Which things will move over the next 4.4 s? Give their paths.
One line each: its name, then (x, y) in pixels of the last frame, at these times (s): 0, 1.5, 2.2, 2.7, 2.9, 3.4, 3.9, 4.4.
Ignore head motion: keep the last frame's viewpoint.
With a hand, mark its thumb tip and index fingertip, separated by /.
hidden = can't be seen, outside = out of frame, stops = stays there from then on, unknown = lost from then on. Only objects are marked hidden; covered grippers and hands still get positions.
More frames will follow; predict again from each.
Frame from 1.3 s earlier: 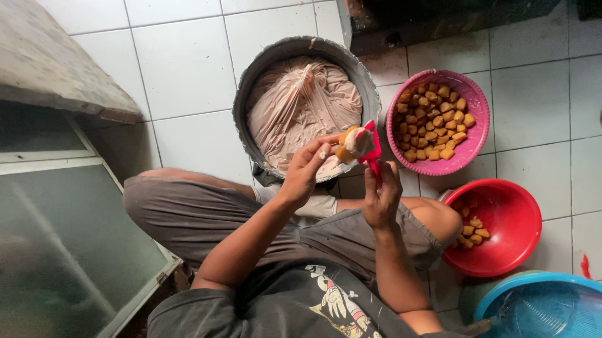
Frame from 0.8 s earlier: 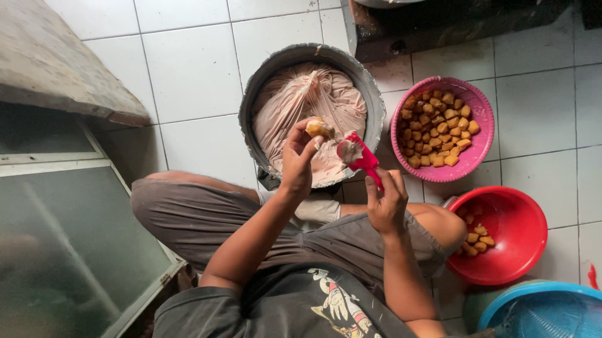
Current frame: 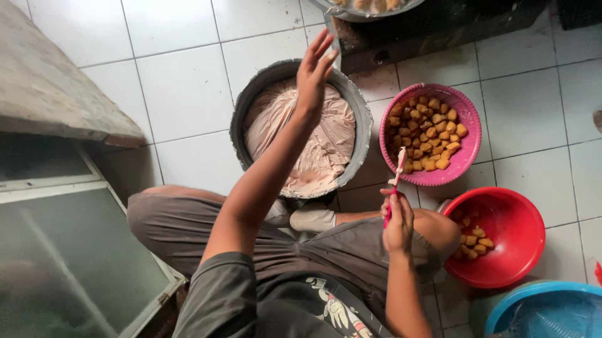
pink plastic spatula: (396, 182) (375, 166) (320, 178) (320, 190) (335, 189) (380, 173) (353, 171) (350, 167)
fried tofu piece: hidden (353, 178) (259, 172) (274, 175) (311, 180) (316, 180) (322, 179) (330, 178)
left hand: (330, 56)/(322, 32) (286, 170)/(287, 152) (256, 169)/(254, 163) (264, 168)/(272, 163) (288, 178)/(291, 175) (316, 175)/(313, 173) (316, 179)/(316, 175) (332, 180)/(326, 176)
right hand: (395, 196)/(384, 192) (356, 183)/(359, 182) (340, 184)/(336, 179) (334, 192)/(328, 189) (337, 195)/(333, 191) (374, 188)/(374, 188) (341, 185)/(340, 186) (335, 183)/(336, 180)

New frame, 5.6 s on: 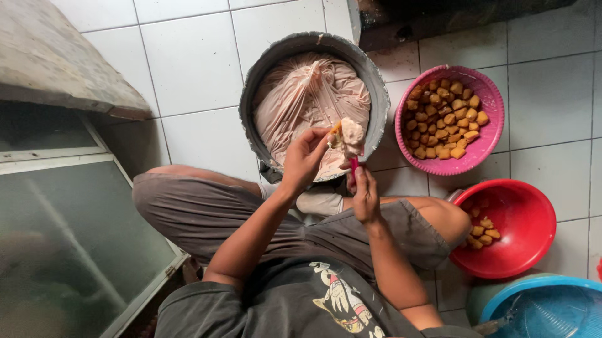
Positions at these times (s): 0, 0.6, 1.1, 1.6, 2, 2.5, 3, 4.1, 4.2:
pink plastic spatula: (354, 156) (369, 149) (360, 150) (370, 162) (397, 158) (451, 140) (425, 125) (333, 169) (338, 161)
fried tofu piece: (336, 131) (346, 141) (330, 130) (327, 125) hidden hidden hidden hidden hidden
left hand: (331, 137)/(332, 133) (332, 148)/(339, 137) (326, 139)/(326, 125) (328, 127)/(330, 123) (371, 2)/outside (212, 109)/(199, 99) (222, 141)/(214, 130) (301, 159)/(308, 158) (299, 156)/(303, 154)
right hand: (362, 169)/(343, 169) (371, 164)/(372, 159) (368, 169)/(365, 166) (373, 174)/(361, 175) (400, 175)/(385, 175) (428, 139)/(434, 151) (411, 129)/(418, 132) (319, 172)/(321, 163) (320, 166)/(327, 163)

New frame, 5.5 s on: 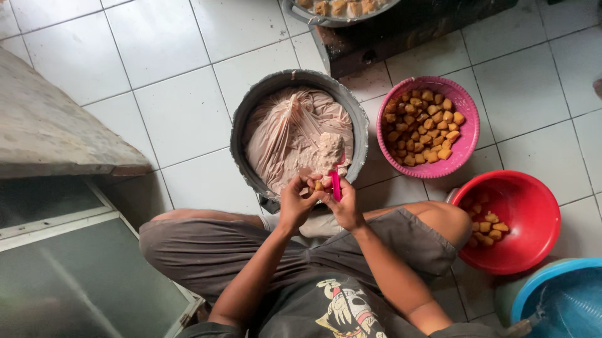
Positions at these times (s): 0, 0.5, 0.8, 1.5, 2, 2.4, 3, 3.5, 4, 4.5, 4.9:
pink plastic spatula: (334, 172) (337, 161) (340, 173) (353, 168) (329, 163) (367, 167) (452, 157) (420, 140) (437, 132) (338, 174) (327, 190)
fried tofu piece: (318, 186) (323, 174) (318, 156) (326, 157) (319, 141) (315, 131) hidden hidden hidden hidden hidden
fried tofu piece: hidden hidden hidden hidden hidden hidden hidden hidden (415, 146) (297, 190) (264, 192)
left hand: (321, 193)/(312, 188) (317, 176)/(319, 172) (314, 158)/(307, 148) (327, 168)/(323, 153) (305, 158)/(306, 147) (317, 134)/(317, 130) (257, 134)/(254, 119) (225, 189)/(222, 171) (282, 191)/(283, 176) (303, 187)/(309, 185) (261, 188)/(268, 179)
right hand: (320, 194)/(324, 188) (333, 178)/(329, 180) (350, 183)/(333, 186) (361, 182)/(364, 173) (343, 183)/(336, 179) (374, 184)/(360, 183) (436, 158)/(432, 162) (401, 146)/(410, 139) (417, 139)/(419, 139) (339, 191)/(344, 173) (337, 191)/(335, 191)

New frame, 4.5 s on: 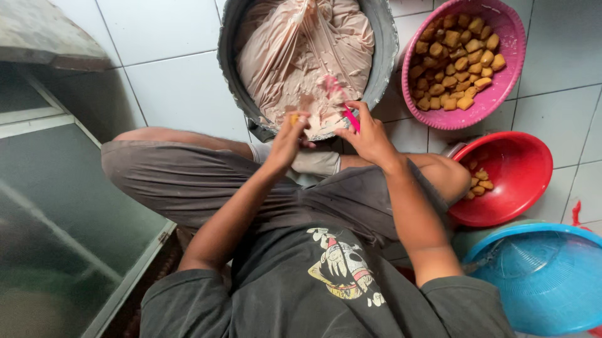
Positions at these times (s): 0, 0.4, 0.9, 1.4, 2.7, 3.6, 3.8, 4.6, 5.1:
pink plastic spatula: (344, 108) (324, 122) (341, 121) (389, 95) (379, 112) (367, 123) (381, 126) (457, 71) (438, 50)
fried tofu piece: (294, 119) (256, 117) (315, 120) (355, 126) (327, 94) (320, 68) outside hidden hidden
left hand: (302, 118)/(308, 116) (253, 112)/(262, 102) (318, 121)/(315, 114) (346, 128)/(352, 122) (331, 108)/(324, 87) (329, 68)/(327, 64) outside (261, 113)/(260, 98) (275, 122)/(277, 108)
right hand: (341, 128)/(351, 108) (336, 125)/(332, 124) (341, 138)/(341, 132) (368, 122)/(367, 124) (381, 126)/(386, 120) (376, 130)/(353, 136) (386, 136)/(366, 137) (432, 62)/(444, 76) (412, 48)/(422, 56)

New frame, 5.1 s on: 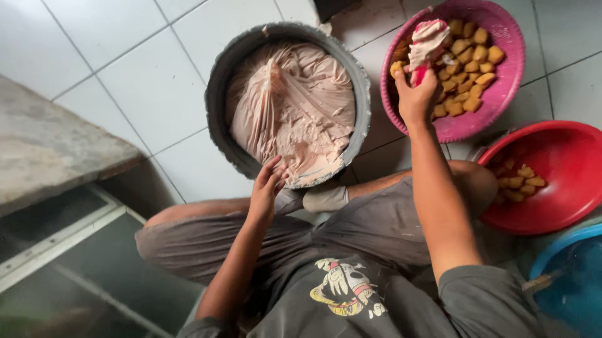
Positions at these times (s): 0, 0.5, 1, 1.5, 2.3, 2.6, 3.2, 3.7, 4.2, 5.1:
pink plastic spatula: (422, 62) (307, 146) (319, 165) (329, 157) (337, 151) (331, 167) (348, 163) (358, 175) (353, 156) (491, 90)
fried tofu piece: (398, 69) (284, 170) (238, 183) (295, 167) (305, 174) (295, 157) (320, 170) (300, 171) (313, 108) hidden
left hand: (279, 172)/(280, 157) (281, 171)/(289, 164) (239, 183)/(241, 172) (299, 172)/(290, 159) (309, 168)/(316, 167) (299, 151)/(305, 149) (316, 187)/(293, 145) (304, 182)/(270, 150) (315, 116)/(307, 97) (192, 132)/(181, 124)
right hand: (394, 67)/(407, 72) (316, 161)/(319, 151) (333, 165)/(327, 164) (322, 175)/(323, 163) (326, 174)/(329, 166) (339, 177)/(327, 183) (352, 177)/(354, 160) (358, 190)/(358, 178) (356, 172)/(342, 163) (456, 92)/(471, 101)

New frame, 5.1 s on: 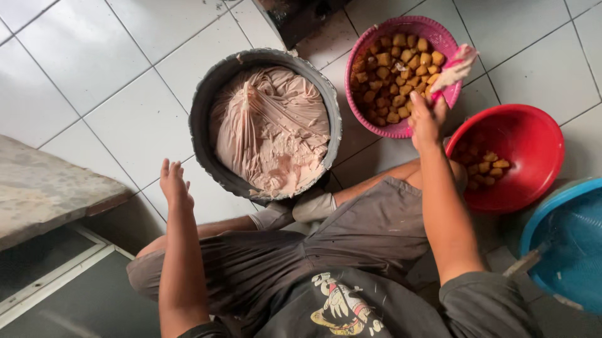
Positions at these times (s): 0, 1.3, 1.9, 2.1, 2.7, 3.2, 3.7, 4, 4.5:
pink plastic spatula: (441, 86) (320, 135) (315, 177) (319, 182) (317, 156) (312, 154) (304, 176) (323, 167) (312, 189)
fried tofu piece: hidden (278, 164) (238, 185) (245, 179) (300, 176) (298, 180) (278, 175) (290, 179) (269, 171)
left hand: (178, 161)/(166, 157) (272, 168)/(276, 158) (238, 192)/(235, 180) (244, 183)/(246, 175) (297, 179)/(300, 183) (292, 183)/(298, 179) (271, 179)/(280, 171) (287, 192)/(283, 173) (269, 182)/(261, 172)
right hand: (413, 93)/(427, 99) (316, 153)/(321, 149) (329, 173)/(323, 173) (329, 181)/(324, 182) (308, 183)/(309, 174) (306, 179)/(305, 176) (319, 184)/(312, 179) (338, 174)/(337, 161) (333, 191)/(336, 177)

